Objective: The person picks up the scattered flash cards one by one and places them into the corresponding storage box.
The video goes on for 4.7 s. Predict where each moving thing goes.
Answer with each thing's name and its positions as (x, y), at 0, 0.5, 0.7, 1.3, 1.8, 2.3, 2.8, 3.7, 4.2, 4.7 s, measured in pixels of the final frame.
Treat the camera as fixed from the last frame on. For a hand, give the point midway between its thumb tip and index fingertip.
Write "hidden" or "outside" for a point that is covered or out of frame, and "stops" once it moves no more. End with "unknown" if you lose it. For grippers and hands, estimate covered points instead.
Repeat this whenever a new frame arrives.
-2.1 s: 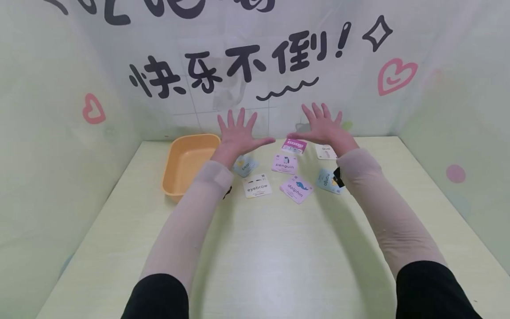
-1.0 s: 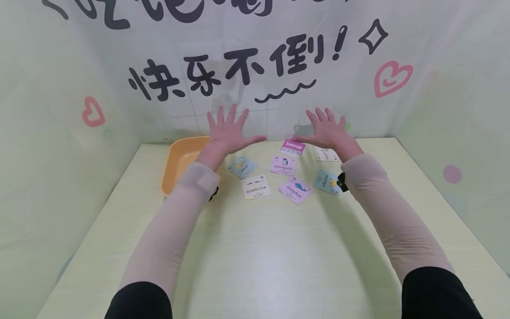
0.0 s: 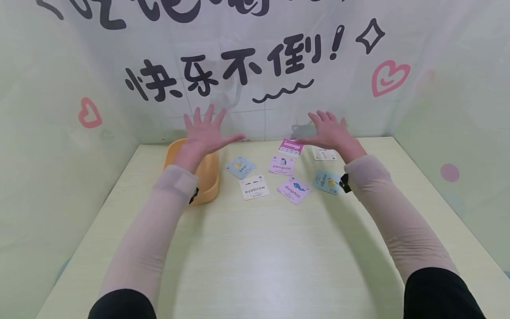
right hand: (296, 127) (298, 129) (300, 131) (304, 137) (304, 142) (306, 146) (307, 150) (309, 155) unknown

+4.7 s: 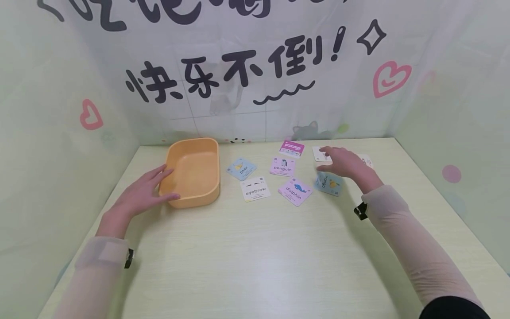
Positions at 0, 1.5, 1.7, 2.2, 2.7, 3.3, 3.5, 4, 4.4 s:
right hand: (311, 160) (319, 170) (321, 171) (324, 174) (325, 177) (328, 181) stops

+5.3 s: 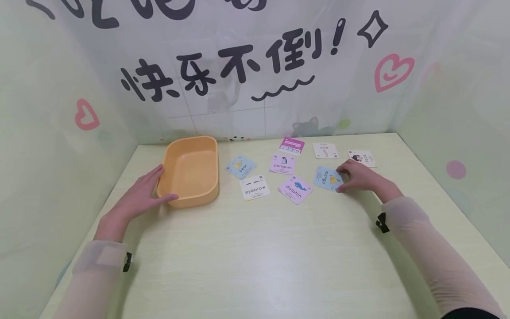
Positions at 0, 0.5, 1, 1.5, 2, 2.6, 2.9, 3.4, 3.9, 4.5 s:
blue mango flash card: (328, 179) (328, 176) (327, 175) (327, 173) (326, 171) (321, 165) (317, 162) (310, 160) (301, 160) (288, 158)
right hand: (329, 180) (329, 177) (331, 170) (333, 167) (333, 165) (327, 158) (323, 155) (316, 152) (306, 152) (294, 150)

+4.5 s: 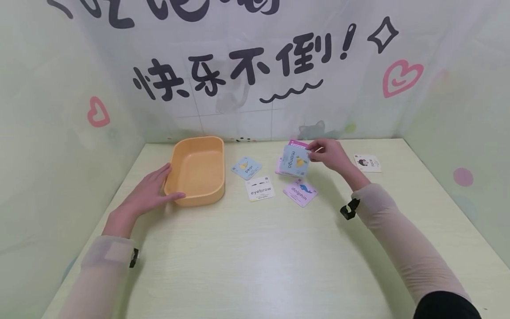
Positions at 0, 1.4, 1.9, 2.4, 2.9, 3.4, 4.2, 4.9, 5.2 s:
blue mango flash card: (295, 160) (276, 159) (265, 157) (249, 159) (232, 162) (222, 163) (209, 155) (204, 157) (204, 161)
right hand: (301, 152) (282, 150) (270, 148) (253, 149) (236, 152) (226, 153) (214, 147) (208, 149) (206, 152)

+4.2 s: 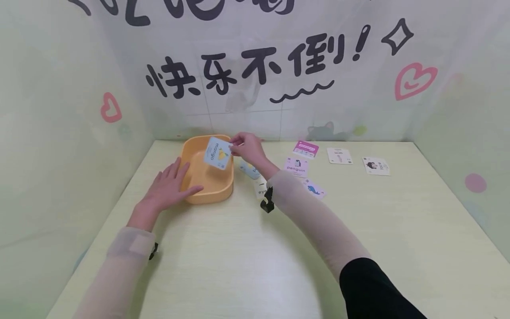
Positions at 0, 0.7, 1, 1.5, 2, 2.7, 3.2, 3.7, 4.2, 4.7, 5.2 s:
blue mango flash card: (218, 153) (214, 155) (214, 159) (214, 163) (214, 164) (213, 173) stops
right hand: (223, 145) (217, 147) (215, 150) (214, 152) (217, 151) (221, 152) (229, 156) (241, 162) (257, 168) (272, 172) (285, 175)

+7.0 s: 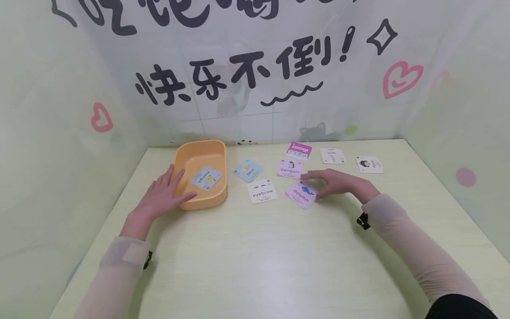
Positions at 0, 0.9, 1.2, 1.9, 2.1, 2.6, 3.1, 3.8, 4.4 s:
purple dolphin flash card: (302, 194) (301, 194) (300, 195) (298, 195) (299, 194) (300, 192) (300, 189) (296, 184) (289, 180)
right hand: (301, 189) (300, 190) (299, 191) (297, 192) (298, 192) (299, 189) (300, 183) (300, 176) (294, 171)

